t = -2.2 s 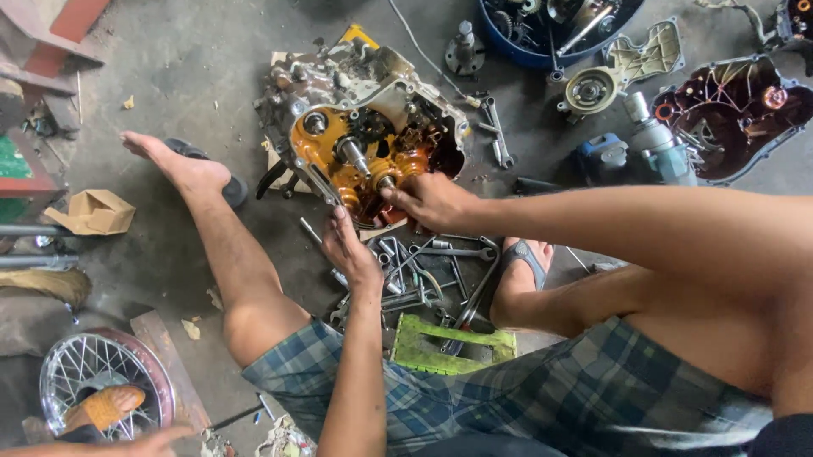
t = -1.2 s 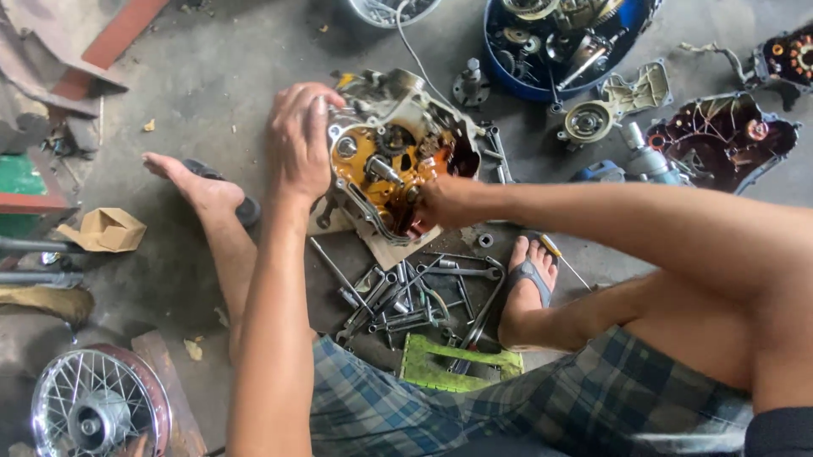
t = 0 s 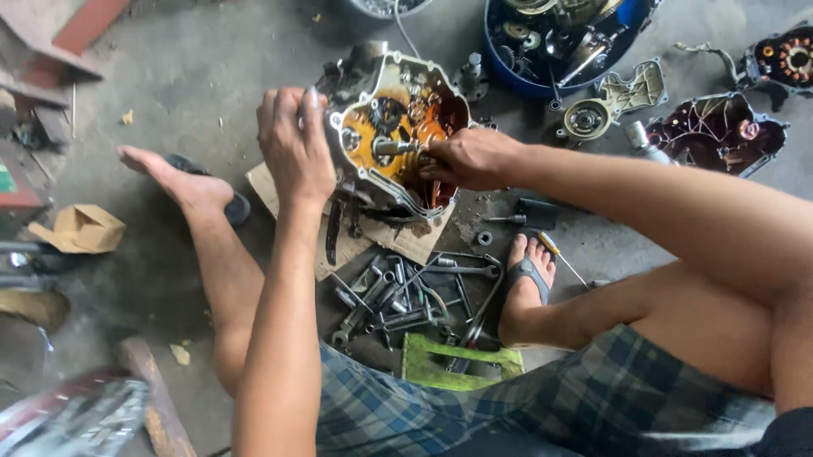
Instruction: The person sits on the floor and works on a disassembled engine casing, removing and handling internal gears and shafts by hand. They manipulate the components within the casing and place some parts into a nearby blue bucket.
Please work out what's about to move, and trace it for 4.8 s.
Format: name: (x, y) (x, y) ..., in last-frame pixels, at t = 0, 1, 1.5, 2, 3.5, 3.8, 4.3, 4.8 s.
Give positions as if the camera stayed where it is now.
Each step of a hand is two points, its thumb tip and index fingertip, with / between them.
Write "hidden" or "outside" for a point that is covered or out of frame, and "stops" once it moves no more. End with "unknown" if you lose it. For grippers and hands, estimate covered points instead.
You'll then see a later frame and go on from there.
metal engine crankcase with amber interior: (387, 137) (419, 120) (424, 119) (413, 120) (403, 141) (396, 164) (333, 191) (339, 186)
left hand: (312, 92)/(314, 105) (390, 97)/(330, 61) (387, 113)/(325, 79) (397, 137)/(322, 83) (405, 223)/(386, 207) (387, 243)/(396, 235) (267, 270)/(268, 259) (285, 236)/(296, 225)
right hand: (428, 175)/(440, 160) (467, 146)/(458, 151) (469, 154)/(454, 156) (464, 164)/(454, 148) (482, 127)/(495, 105) (489, 143)/(499, 109) (437, 207)/(433, 162) (401, 268)/(419, 246)

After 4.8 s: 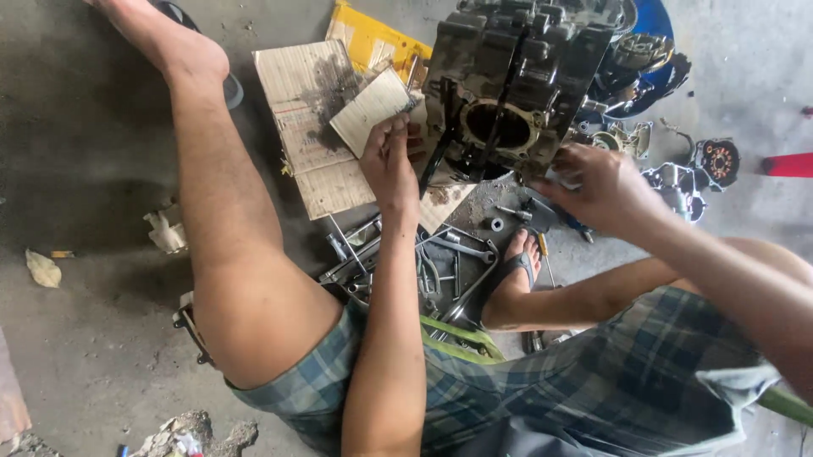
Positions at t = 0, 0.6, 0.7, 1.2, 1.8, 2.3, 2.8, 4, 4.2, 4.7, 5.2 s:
metal engine crankcase with amber interior: (514, 89) (510, 83) (509, 81) (514, 78) (504, 77) (506, 66) (495, 68) (490, 117) (481, 121) (528, 121) (554, 135)
left hand: (397, 123)/(405, 118) (429, 125)/(418, 116) (450, 116)/(405, 92) (473, 129)/(415, 68) (460, 124)/(411, 68) (445, 107)/(429, 82) (414, 135)/(411, 128) (393, 119)/(394, 105) (375, 121)/(389, 114) (427, 108)/(415, 93) (573, 118)/(519, 96)
right hand: (537, 194)/(549, 180) (529, 172)/(551, 156) (529, 171)/(548, 152) (530, 172)/(547, 154) (524, 173)/(541, 150) (532, 138)/(555, 112) (501, 116)/(522, 89) (502, 170)/(514, 150) (498, 158)/(493, 156) (501, 160)/(509, 165) (592, 147)/(598, 117)

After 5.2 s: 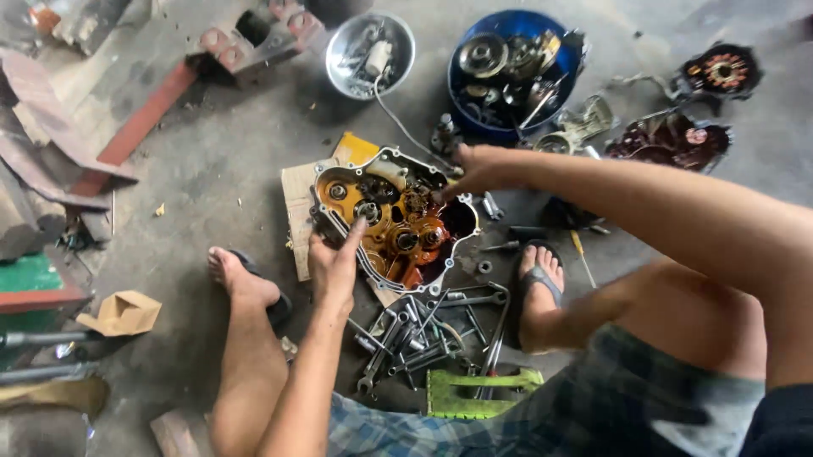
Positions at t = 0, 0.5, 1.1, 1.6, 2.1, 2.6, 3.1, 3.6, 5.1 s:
metal engine crankcase with amber interior: (391, 218) (396, 207) (400, 205) (399, 204) (399, 205) (401, 203) (399, 204) (400, 208) (399, 214)
left hand: (363, 221)/(339, 216) (384, 188)/(342, 177) (386, 194)/(341, 177) (387, 193)/(343, 175) (384, 193)/(342, 177) (388, 193)/(345, 176) (388, 192)/(343, 174) (388, 195)/(342, 179) (386, 199)/(340, 185)
right hand: (440, 201)/(459, 157) (447, 222)/(461, 186) (444, 231)/(464, 180) stops

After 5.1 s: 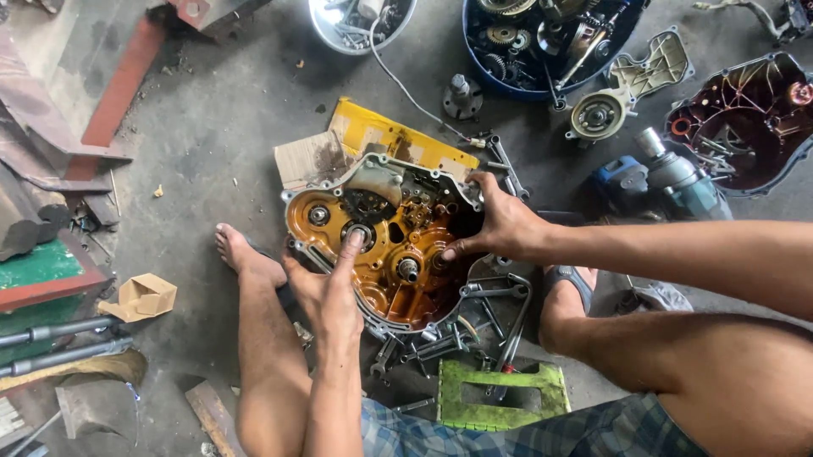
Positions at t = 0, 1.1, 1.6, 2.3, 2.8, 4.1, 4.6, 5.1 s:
metal engine crankcase with amber interior: (384, 241) (389, 236) (385, 236) (387, 233) (386, 231) (388, 226) (382, 224) (382, 222)
left hand: (358, 239)/(304, 219) (361, 241)/(302, 222) (357, 242)/(301, 217) (350, 236)/(305, 217) (338, 240)/(307, 217) (334, 254)/(305, 226) (324, 251)/(298, 223) (325, 246)/(299, 220)
right hand: (449, 258)/(471, 177) (453, 250)/(470, 170) (454, 252)/(471, 169) (452, 243)/(469, 165) (453, 201)/(471, 163) (439, 215)/(472, 159) (447, 210)/(425, 184) (444, 208)/(424, 182)

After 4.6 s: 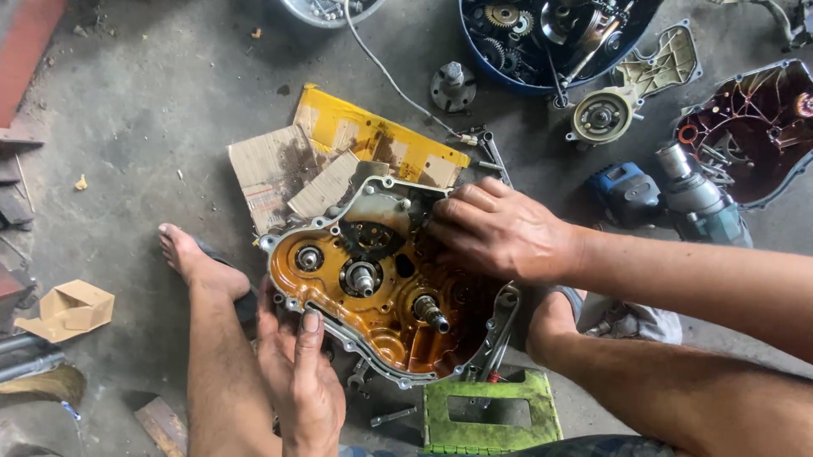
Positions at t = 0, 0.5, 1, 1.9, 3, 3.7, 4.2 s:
metal engine crankcase with amber interior: (384, 277) (383, 274) (392, 275) (392, 269) (383, 259) (385, 256) (391, 257)
left hand: (314, 319)/(274, 275) (314, 312)/(276, 270) (311, 319)/(276, 275) (319, 309)/(274, 257) (297, 425)/(265, 396) (309, 378)/(271, 354) (338, 323)/(270, 288)
right hand: (460, 258)/(434, 227) (457, 255)/(433, 225) (504, 210)/(500, 190) (495, 201)/(491, 198) (491, 191)/(474, 229) (490, 205)/(466, 222) (473, 224)/(467, 223)

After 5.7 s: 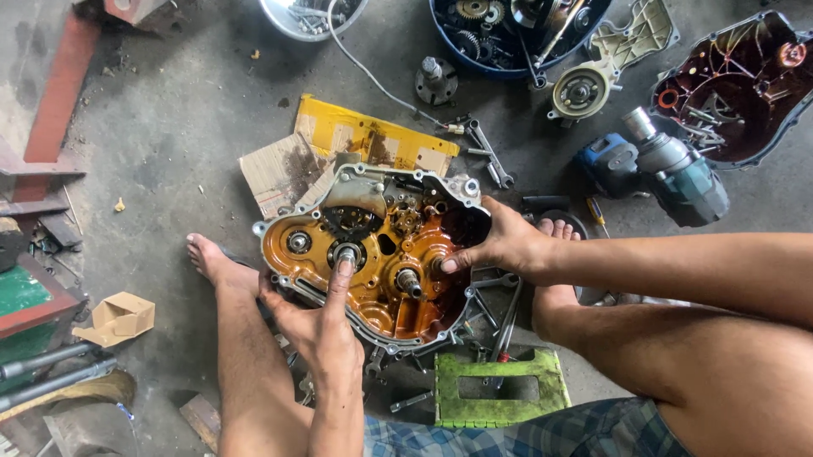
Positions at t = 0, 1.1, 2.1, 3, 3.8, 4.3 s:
metal engine crankcase with amber interior: (377, 258) (375, 245) (365, 229) (361, 227) (367, 224) (374, 222)
left hand: (348, 267)/(278, 249) (338, 276)/(279, 256) (303, 278)/(272, 252) (339, 245)/(259, 241) (339, 241)/(272, 232) (345, 242)/(279, 231)
right hand: (448, 267)/(463, 201) (493, 200)/(505, 189) (475, 244)/(451, 223) (471, 200)/(475, 184) (470, 212)/(477, 185) (483, 209)/(479, 191)

